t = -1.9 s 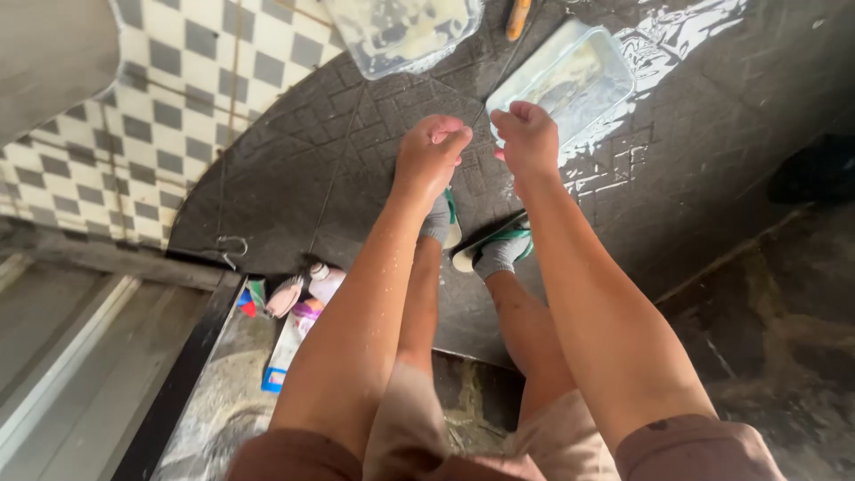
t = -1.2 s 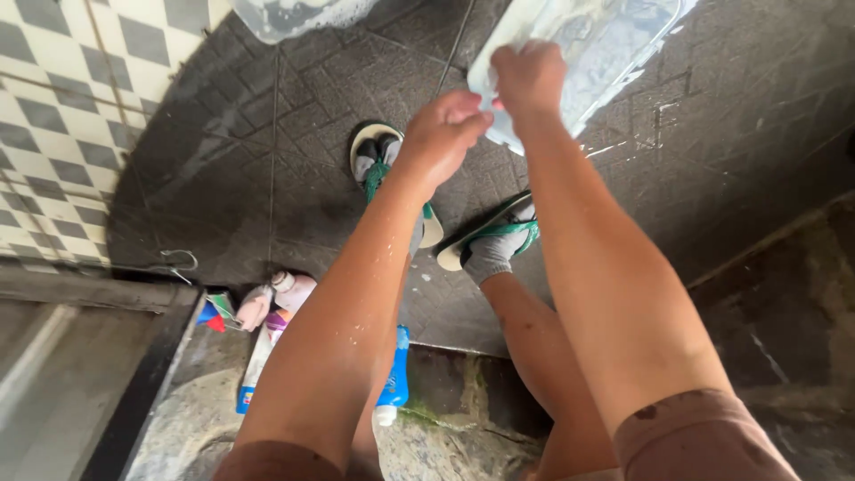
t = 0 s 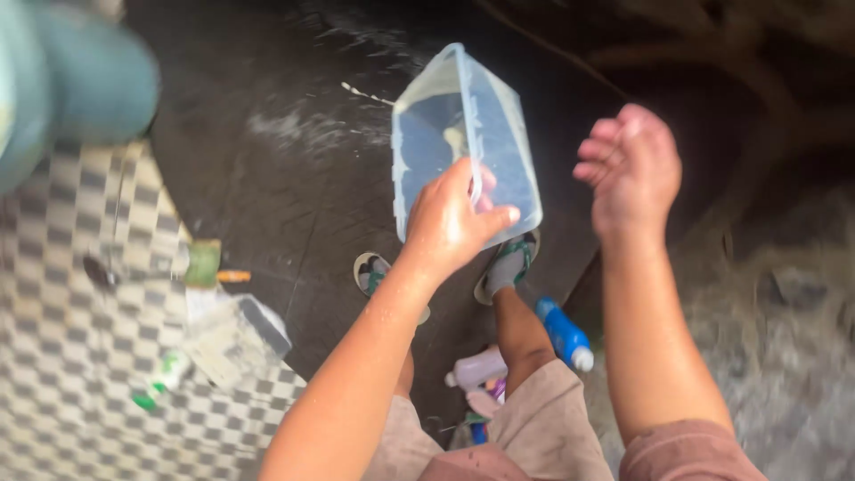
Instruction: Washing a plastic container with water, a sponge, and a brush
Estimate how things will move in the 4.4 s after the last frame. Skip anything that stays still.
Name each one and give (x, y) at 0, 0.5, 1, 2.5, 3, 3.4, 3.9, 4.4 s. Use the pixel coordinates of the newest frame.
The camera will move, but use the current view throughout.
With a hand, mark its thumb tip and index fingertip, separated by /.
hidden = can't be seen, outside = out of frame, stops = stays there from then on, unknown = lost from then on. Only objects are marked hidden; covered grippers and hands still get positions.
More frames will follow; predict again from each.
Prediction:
clear plastic container: (464, 144) (772, 152) (797, 157) (755, 156) (733, 137) (679, 118) (723, 166) (748, 134)
left hand: (518, 224)/(489, 190) (783, 142)/(729, 155) (788, 112)/(770, 138) (717, 65)/(716, 112) (713, 116)/(652, 76) (704, 111)/(624, 47) (623, 150)/(603, 151) (657, 109)/(667, 74)

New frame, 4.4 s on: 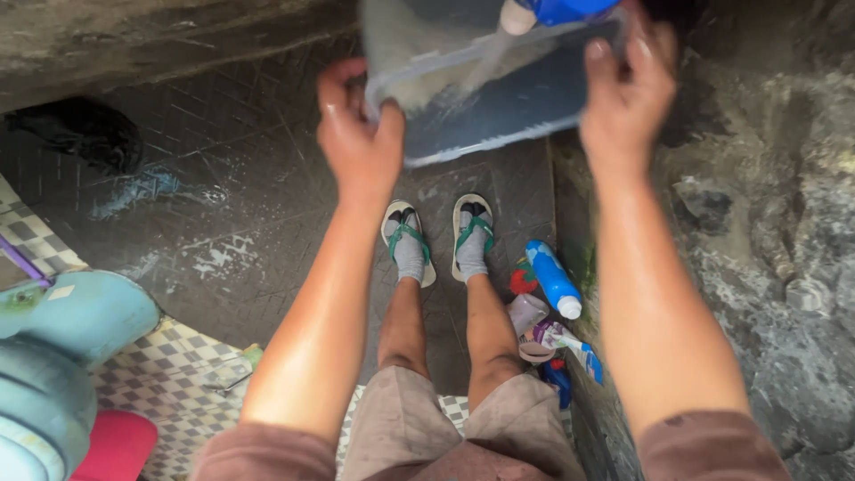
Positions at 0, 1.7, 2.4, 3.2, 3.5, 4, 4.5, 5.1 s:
clear plastic container: (488, 73) (426, 123) (404, 114) (509, 74) (549, 91) (450, 153) (422, 73) (537, 80)
left hand: (385, 108)/(359, 70) (357, 147)/(337, 69) (379, 172)/(310, 60) (502, 127)/(480, 151) (459, 104)/(436, 80) (372, 78)/(357, 60) (351, 155)/(302, 96) (464, 109)/(443, 77)

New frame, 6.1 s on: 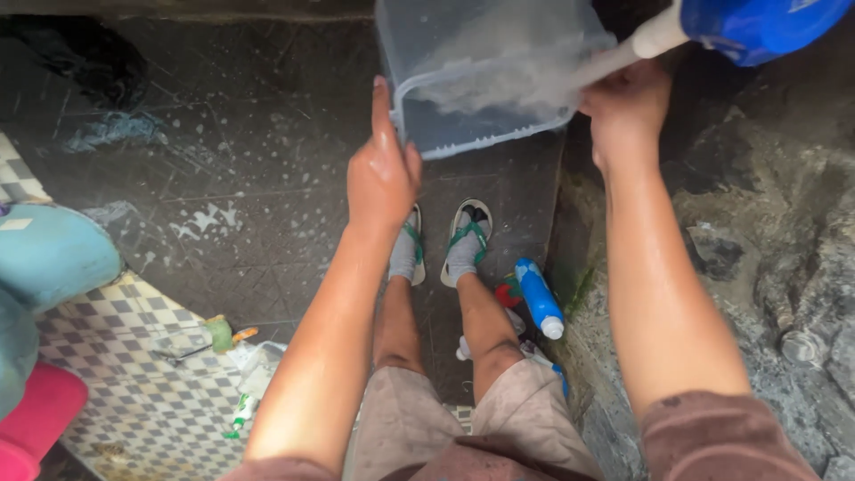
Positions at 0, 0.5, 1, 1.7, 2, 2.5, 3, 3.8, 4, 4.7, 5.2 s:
clear plastic container: (488, 73) (570, 103) (524, 163) (513, 79) (578, 104) (493, 130) (504, 71) (487, 136) (437, 80) (491, 106) (468, 117)
left hand: (409, 149)/(381, 94) (475, 92)/(467, 80) (475, 120)/(464, 88) (423, 125)/(406, 110) (477, 102)/(472, 84) (478, 129)/(455, 47) (407, 123)/(396, 114) (446, 122)/(422, 85) (425, 159)/(423, 93) (414, 165)/(400, 120) (439, 195)/(441, 185)
right hand: (585, 73)/(600, 62) (643, 117)/(671, 105) (608, 125)/(598, 115) (608, 94)/(633, 91) (668, 114)/(694, 87) (541, 127)/(535, 115) (607, 82)/(631, 72) (549, 122)/(540, 116) (511, 90)/(515, 77) (556, 115)/(564, 81) (497, 159)/(520, 122)

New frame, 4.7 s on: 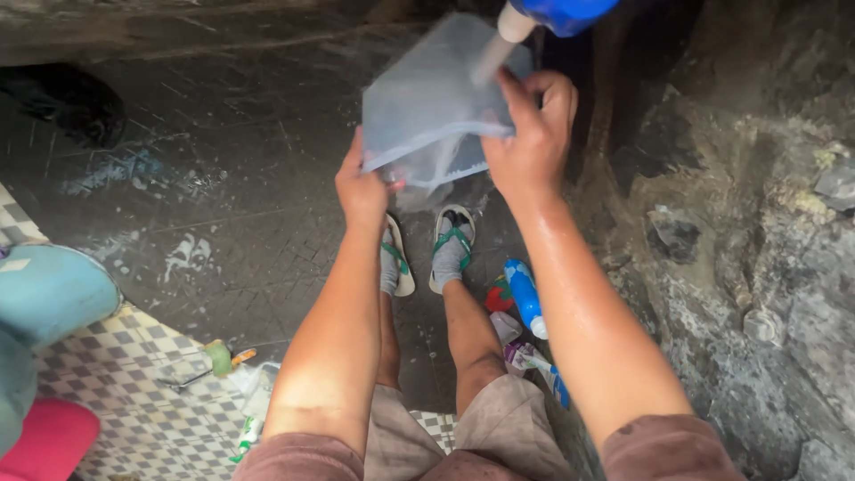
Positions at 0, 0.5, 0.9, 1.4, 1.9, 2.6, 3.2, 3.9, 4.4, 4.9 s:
clear plastic container: (441, 107) (431, 121) (450, 95) (469, 136) (387, 159) (462, 89) (407, 172) (451, 94) (474, 159) (465, 168)
left hand: (379, 173)/(360, 130) (411, 200)/(414, 191) (437, 94)/(407, 46) (418, 174)/(405, 141) (302, 127)/(302, 121) (395, 144)/(380, 147) (430, 116)/(398, 104) (395, 132)/(391, 136) (411, 116)/(423, 150) (402, 140)/(411, 163)
right hand: (499, 109)/(496, 73) (463, 160)/(482, 121) (456, 137)/(440, 140) (486, 185)/(493, 175) (468, 130)/(456, 121) (544, 86)/(557, 44) (450, 191)/(448, 200) (460, 171)/(463, 172) (441, 215)/(449, 239) (502, 140)/(470, 146)

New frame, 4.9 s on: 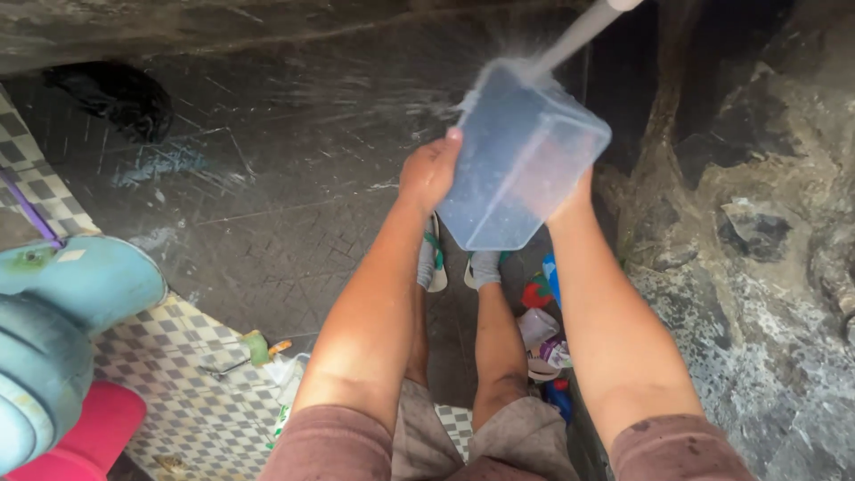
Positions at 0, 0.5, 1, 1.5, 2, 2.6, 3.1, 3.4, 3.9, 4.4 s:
clear plastic container: (518, 158) (479, 96) (553, 134) (490, 147) (414, 157) outside outside outside outside hidden
left hand: (455, 129)/(460, 154) (440, 116)/(450, 105) (527, 99)/(521, 92) (423, 141)/(439, 147) (320, 239)/(339, 224) outside outside outside outside (284, 387)/(304, 374)
right hand: (559, 128)/(523, 135) (554, 102)/(558, 96) (713, 1)/outside (561, 156)/(691, 39) (438, 126)/(443, 147) outside outside outside outside (234, 388)/(238, 376)

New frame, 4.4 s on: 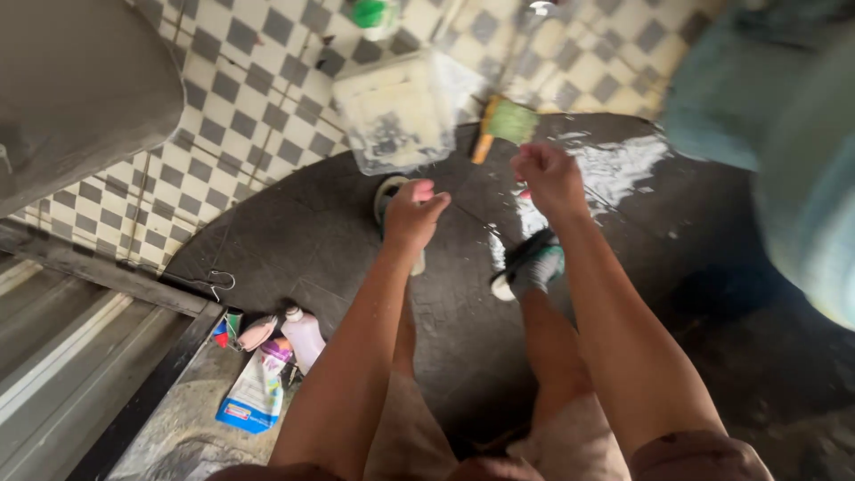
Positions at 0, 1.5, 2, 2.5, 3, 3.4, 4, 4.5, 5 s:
clear plastic lid: (461, 88) (486, 99) (448, 124) (484, 165) (566, 269) outside outside outside outside
metal spatula with wooden handle: (508, 77) (523, 126) (531, 168) (555, 144) (535, 179) stops
green sponge: (510, 122) (511, 154) stops
left hand: (452, 193)/(434, 185) (450, 73)/(427, 86) (403, 109)/(389, 138) (423, 157)/(417, 164) (531, 277)/(542, 255) (607, 468)/(617, 452) outside outside outside
right hand: (519, 160)/(520, 161) (533, 132)/(525, 129) (516, 189)/(510, 183) (553, 181)/(527, 181) (580, 289)/(563, 294) (574, 459)/(575, 459) unknown

